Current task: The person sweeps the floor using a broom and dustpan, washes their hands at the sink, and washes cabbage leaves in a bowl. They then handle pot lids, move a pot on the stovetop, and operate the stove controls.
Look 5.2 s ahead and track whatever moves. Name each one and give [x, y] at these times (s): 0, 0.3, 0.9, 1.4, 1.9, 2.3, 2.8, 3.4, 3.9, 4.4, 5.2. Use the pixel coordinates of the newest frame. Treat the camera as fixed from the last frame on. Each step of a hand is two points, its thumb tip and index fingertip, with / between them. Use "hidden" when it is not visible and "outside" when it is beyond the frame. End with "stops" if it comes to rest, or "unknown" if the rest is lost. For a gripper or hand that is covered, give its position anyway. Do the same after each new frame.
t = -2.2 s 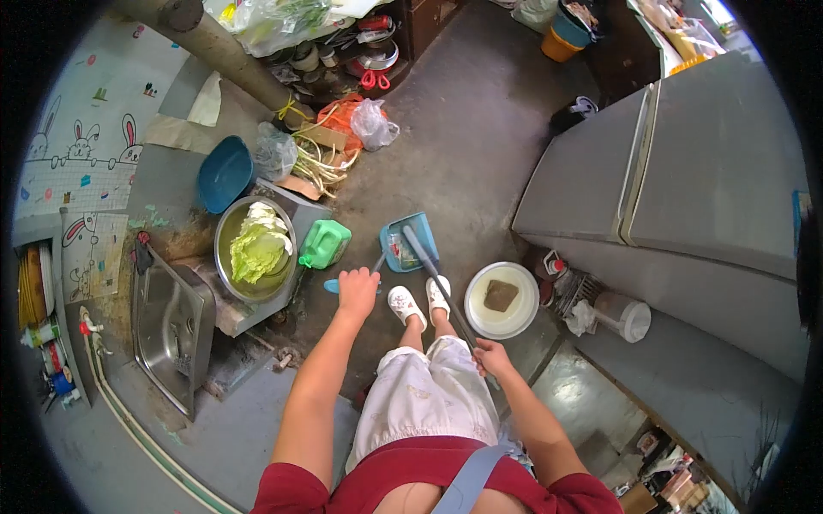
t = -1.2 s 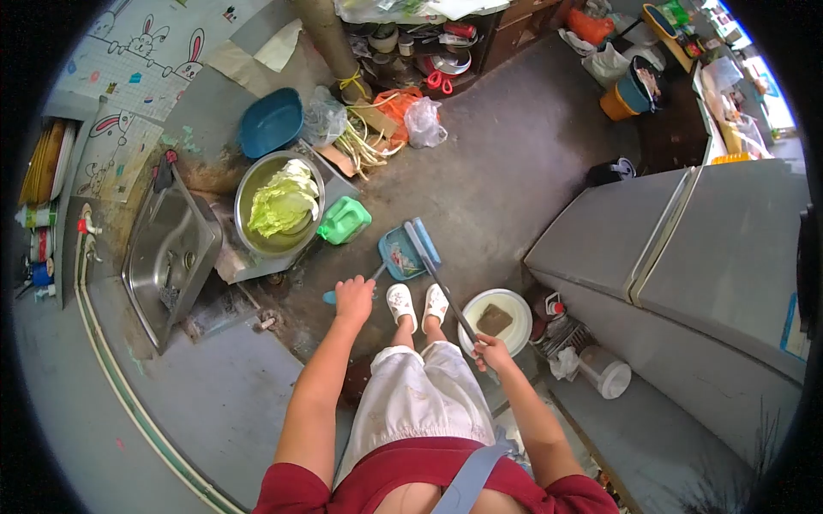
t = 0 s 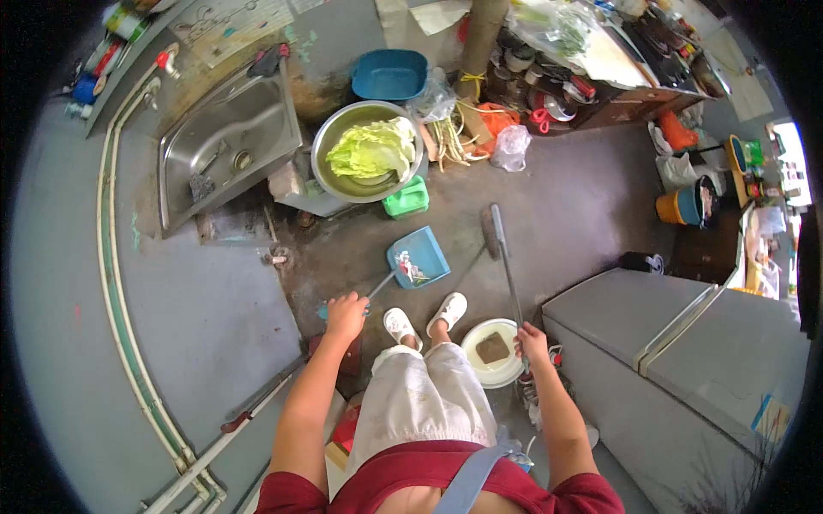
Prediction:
gray long-handled broom: [505, 260] [470, 267] [403, 294] [422, 285] [411, 275] [408, 280] [445, 250] [475, 294] [447, 300] [419, 297] [310, 333]
blue long-handled dustpan: [415, 260] [392, 273] [380, 276] [368, 284] [364, 281] [363, 280] [364, 278] [360, 277] [363, 281] [359, 281] [315, 313]
left hand: [363, 314]/[366, 306] [352, 325]/[353, 316] [327, 337]/[327, 329] [306, 342]/[309, 337] [297, 327]/[301, 325] [294, 320]/[297, 320] [295, 317]/[298, 315] [298, 323]/[300, 320] [300, 327]/[302, 325] [289, 328]/[291, 327] [242, 363]/[242, 359]
right hand: [518, 329]/[519, 323] [478, 326]/[479, 320] [486, 362]/[482, 344] [496, 304]/[491, 299] [482, 283]/[479, 279] [473, 307]/[470, 297] [535, 316]/[528, 304] [499, 363]/[500, 370] [487, 381]/[487, 383] [477, 368]/[478, 370] [361, 361]/[368, 368]

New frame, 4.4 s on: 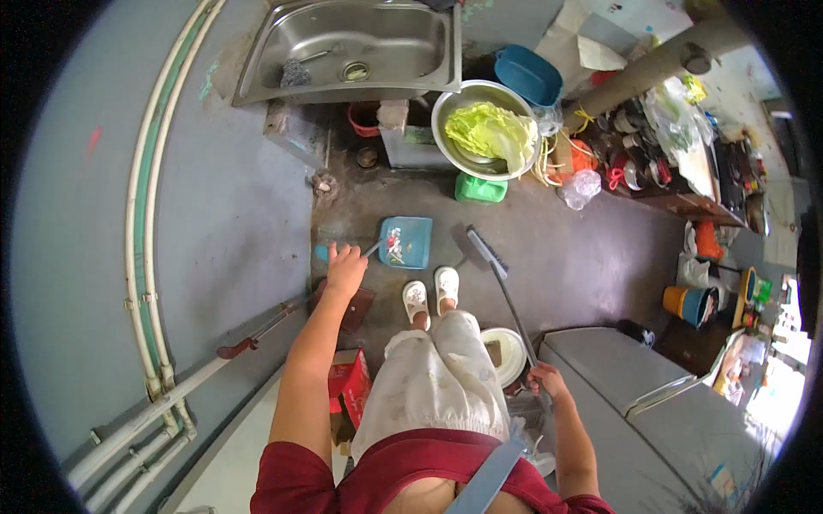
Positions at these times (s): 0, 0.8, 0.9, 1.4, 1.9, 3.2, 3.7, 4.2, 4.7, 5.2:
gray long-handled broom: [502, 285] [391, 280] [376, 290] [305, 353] [269, 380] [266, 369] [266, 369] hidden hidden hidden
blue long-handled dustpan: [403, 243] [342, 256] [342, 257] [338, 256] [338, 256] [338, 256] [338, 256] [338, 256] hidden hidden
left hand: [359, 265]/[360, 263] [272, 282]/[273, 277] [267, 284]/[268, 276] [225, 360]/[218, 342] [275, 379]/[257, 364] [276, 320]/[286, 314] [284, 111]/[311, 113] outside outside outside
right hand: [532, 368]/[532, 370] [449, 329]/[450, 337] [429, 331]/[431, 340] [330, 367]/[337, 375] [264, 380]/[270, 389] [304, 250]/[275, 277] [382, 65]/[339, 81] outside outside outside

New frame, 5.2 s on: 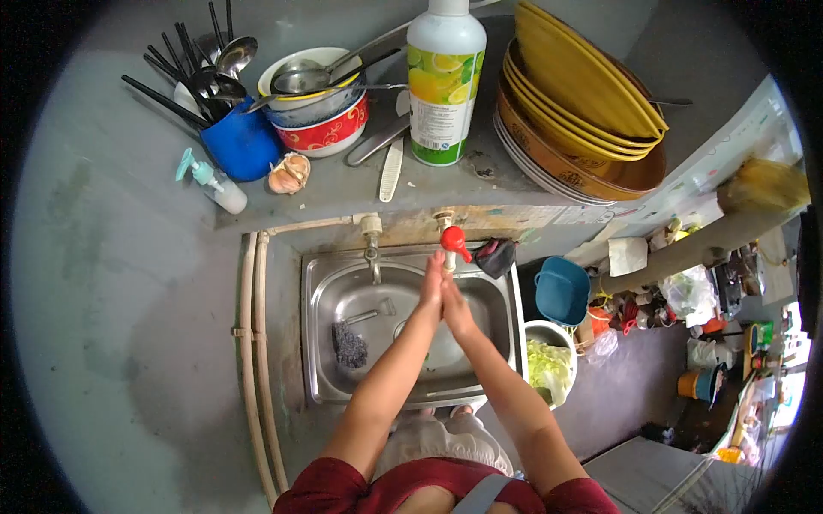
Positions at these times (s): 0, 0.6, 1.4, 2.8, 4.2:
left hand: [428, 256]/[449, 254] [429, 260]/[439, 261] [437, 256]/[444, 264] [430, 266]/[445, 264] [435, 309]/[444, 323]
right hand: [445, 281]/[443, 268] [436, 266]/[431, 260] [440, 275]/[434, 268] [439, 272]/[434, 264] [449, 345]/[443, 332]

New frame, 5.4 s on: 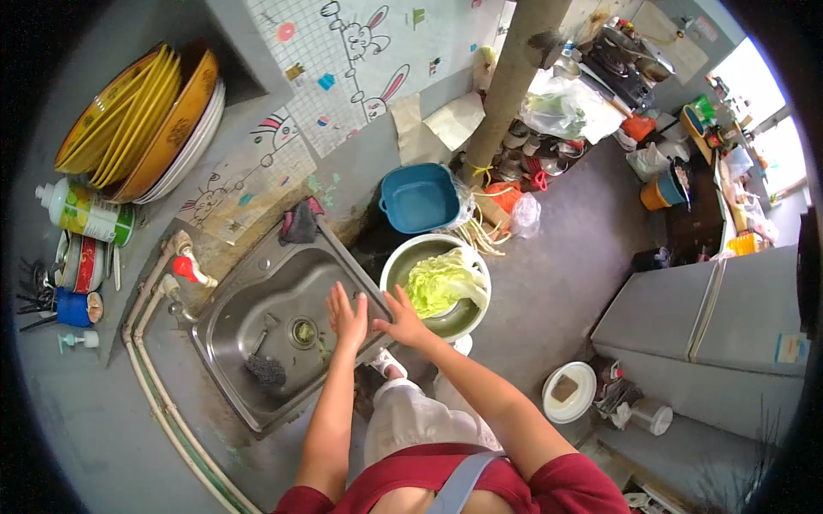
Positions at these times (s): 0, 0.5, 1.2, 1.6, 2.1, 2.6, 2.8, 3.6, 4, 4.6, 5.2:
left hand: [364, 296]/[338, 283] [462, 299]/[440, 276] [457, 286]/[452, 264] [448, 286]/[451, 269] [449, 286]/[453, 270] [457, 272]/[454, 254] [453, 270]/[453, 261] [455, 280]/[448, 248] [453, 276]/[451, 249] [452, 273]/[452, 253] [437, 253]/[430, 229]
right hand: [375, 324]/[386, 291] [463, 311]/[476, 284] [475, 290]/[480, 265] [477, 289]/[472, 277] [481, 292]/[475, 276] [480, 281]/[487, 266] [482, 287]/[488, 271] [481, 280]/[479, 262] [482, 277]/[477, 263] [478, 281]/[477, 266] [491, 283]/[515, 239]

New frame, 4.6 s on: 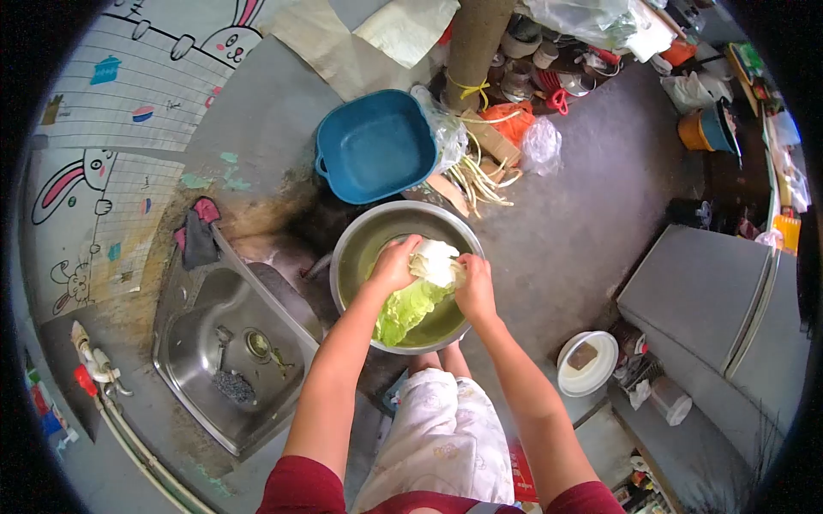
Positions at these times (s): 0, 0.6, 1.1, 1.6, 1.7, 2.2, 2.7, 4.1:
bunch of napa cabbage leaves: [417, 288] [393, 308] [380, 350] [374, 392] [369, 394] [355, 409] [349, 434] [372, 487]
left hand: [424, 270]/[421, 239] [372, 279]/[351, 238] [354, 322]/[309, 272] [339, 344]/[292, 294] [332, 346]/[284, 296] [308, 364]/[249, 314] [304, 387]/[232, 340] [328, 473]/[239, 469]
right hand: [464, 281]/[461, 260] [470, 336]/[520, 263] [422, 361]/[484, 277] [388, 394]/[453, 291] [384, 402]/[450, 295] [368, 414]/[441, 305] [364, 452]/[451, 337] [400, 492]/[463, 443]

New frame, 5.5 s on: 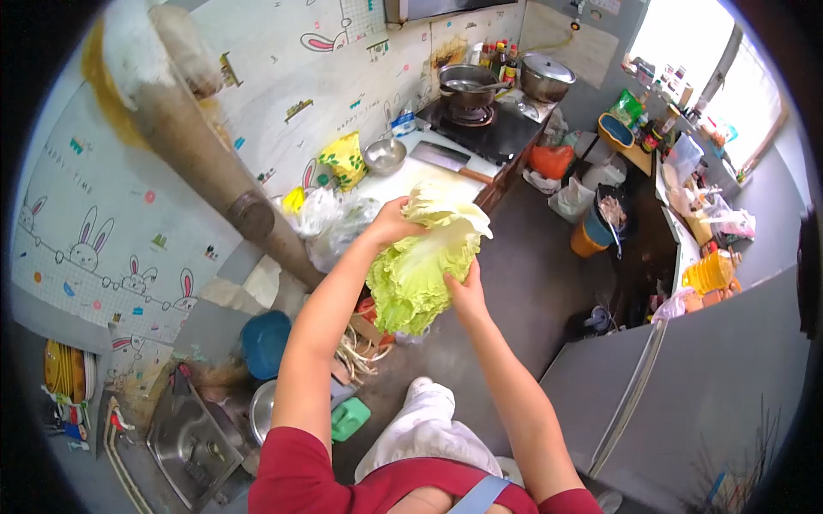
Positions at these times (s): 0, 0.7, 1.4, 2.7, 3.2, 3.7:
bunch of napa cabbage leaves: [424, 260] [419, 148] [386, 143] [380, 148] stops
left hand: [427, 231]/[425, 206] [420, 127]/[408, 115] [385, 132]/[380, 124] [431, 126]/[420, 110] [503, 71]/[492, 55] [552, 70]/[541, 70]
right hand: [445, 273]/[466, 249] [431, 161]/[435, 154] [396, 150]/[393, 150] [436, 102]/[435, 110] [516, 54]/[508, 55] [559, 63]/[550, 65]

